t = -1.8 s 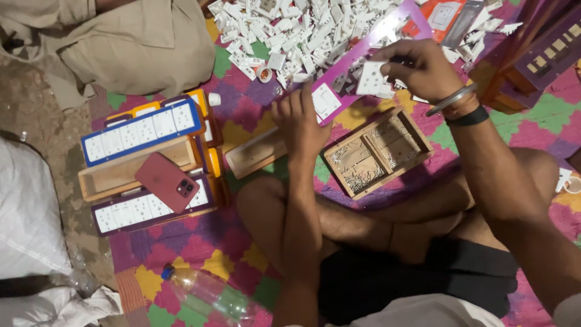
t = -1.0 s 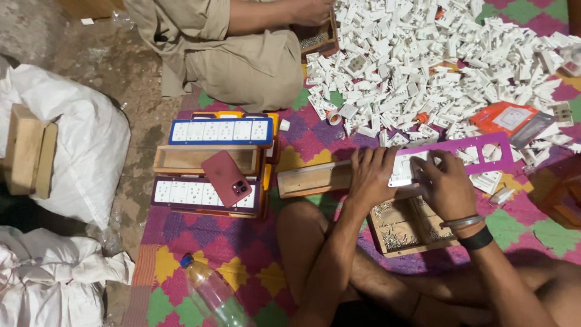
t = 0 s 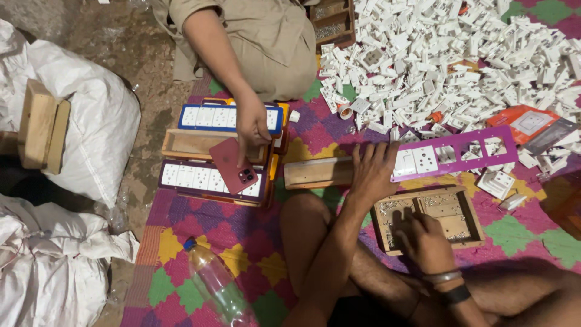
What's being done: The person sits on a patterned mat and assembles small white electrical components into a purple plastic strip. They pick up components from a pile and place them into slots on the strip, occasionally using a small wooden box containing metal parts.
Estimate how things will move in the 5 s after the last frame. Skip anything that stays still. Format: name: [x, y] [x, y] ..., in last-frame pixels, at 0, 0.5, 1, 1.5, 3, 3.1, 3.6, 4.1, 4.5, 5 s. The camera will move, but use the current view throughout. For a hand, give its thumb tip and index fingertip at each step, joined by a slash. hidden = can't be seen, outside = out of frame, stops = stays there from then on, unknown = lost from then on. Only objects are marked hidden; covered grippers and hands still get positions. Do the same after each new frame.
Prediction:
purple plastic strip with slots: [438, 157] [441, 159] [437, 160] [435, 158] [433, 156] [432, 157] [427, 151] [428, 156] [428, 155] [423, 148]
white square socket module: [425, 160] [428, 161] [426, 162] [424, 160] [420, 159] [419, 159] [414, 155] [415, 158] [414, 158] [408, 153]
left hand: [394, 182]/[397, 142] [398, 184]/[400, 144] [397, 185]/[399, 144] [394, 185]/[395, 143] [394, 181]/[391, 141] [394, 185]/[389, 142] [391, 178]/[385, 140] [393, 176]/[390, 144] [390, 178]/[386, 145] [389, 180]/[379, 143]
right hand: [401, 236]/[411, 215] [394, 238]/[393, 229] [394, 237]/[395, 227] [396, 231]/[400, 226] [431, 291]/[429, 275] [427, 300]/[427, 286] [446, 180]/[445, 177] [421, 172]/[425, 169] [418, 171]/[425, 177] [387, 240]/[383, 222]

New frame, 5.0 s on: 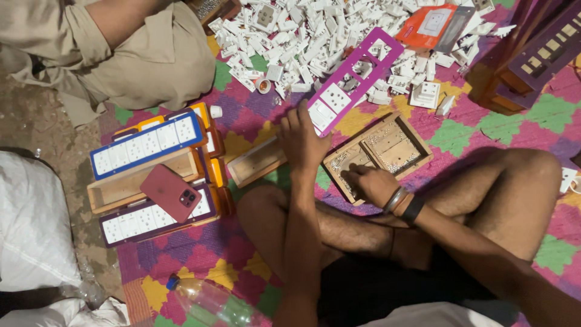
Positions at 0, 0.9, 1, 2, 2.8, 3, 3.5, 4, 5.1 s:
purple plastic strip with slots: [346, 87] [344, 88] [345, 89] [366, 98] [365, 92] [370, 95] [358, 87] [322, 66] [303, 74]
white square socket module: [335, 98] [334, 98] [335, 98] [351, 107] [352, 104] [357, 108] [349, 105] hidden hidden
left hand: [330, 132]/[303, 101] [328, 130]/[303, 101] [330, 130]/[304, 101] [344, 133]/[323, 101] [344, 131]/[320, 106] [353, 137]/[344, 102] [351, 139]/[351, 108] [334, 126]/[317, 102] [321, 121]/[302, 99]
right hand: [353, 187]/[342, 172] [363, 160]/[363, 160] [365, 152]/[364, 151] [349, 96]/[353, 92] [389, 88]/[385, 94] [388, 85]/[383, 91] [391, 80]/[383, 85] [395, 166]/[401, 152] [388, 162]/[378, 151]

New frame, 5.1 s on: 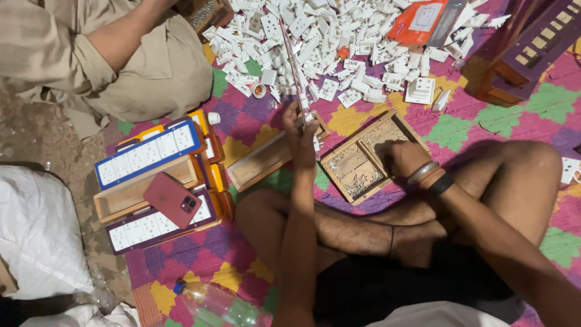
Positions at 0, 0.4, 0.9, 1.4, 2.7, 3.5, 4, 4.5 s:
purple plastic strip with slots: [297, 77] [299, 80] [322, 87] [332, 90] [323, 87] [323, 88] [312, 90] [314, 92]
white square socket module: hidden [305, 98] [322, 97] [331, 100] [323, 98] [323, 98] [314, 96] [315, 96]
left hand: [316, 122]/[297, 102] [318, 121]/[301, 100] [313, 128]/[312, 98] [321, 131]/[318, 97] [306, 128]/[324, 111] [305, 128]/[320, 114] [307, 125]/[313, 105] [308, 123]/[306, 100]
right hand: [388, 160]/[377, 149] [392, 167]/[377, 151] [378, 122]/[379, 120] [350, 99]/[350, 94] [347, 119]/[344, 91] [347, 122]/[345, 90] [389, 162]/[393, 148] [379, 162]/[387, 160]

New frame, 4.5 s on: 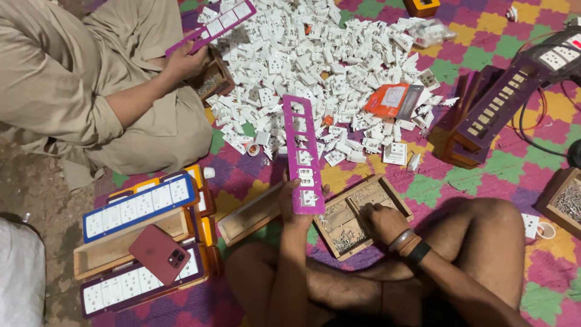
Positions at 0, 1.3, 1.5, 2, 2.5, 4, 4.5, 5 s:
purple plastic strip with slots: [303, 154] [318, 147] [319, 148] [322, 149] [322, 154] [325, 151] stops
white square socket module: [304, 158] [319, 157] [321, 158] [323, 160] [323, 162] [327, 162] stops
left hand: [297, 182]/[296, 161] [314, 185]/[308, 160] [317, 185]/[311, 157] [319, 186]/[312, 159] [316, 183]/[313, 162] [324, 185]/[316, 160] [326, 186]/[317, 159] [329, 185]/[318, 159]
right hand: [364, 220]/[371, 217] [319, 157]/[318, 153] [322, 157]/[321, 151] [321, 157]/[320, 154] [320, 155]/[320, 153] [324, 151]/[330, 148] [329, 148]/[338, 142] [331, 154]/[338, 143]

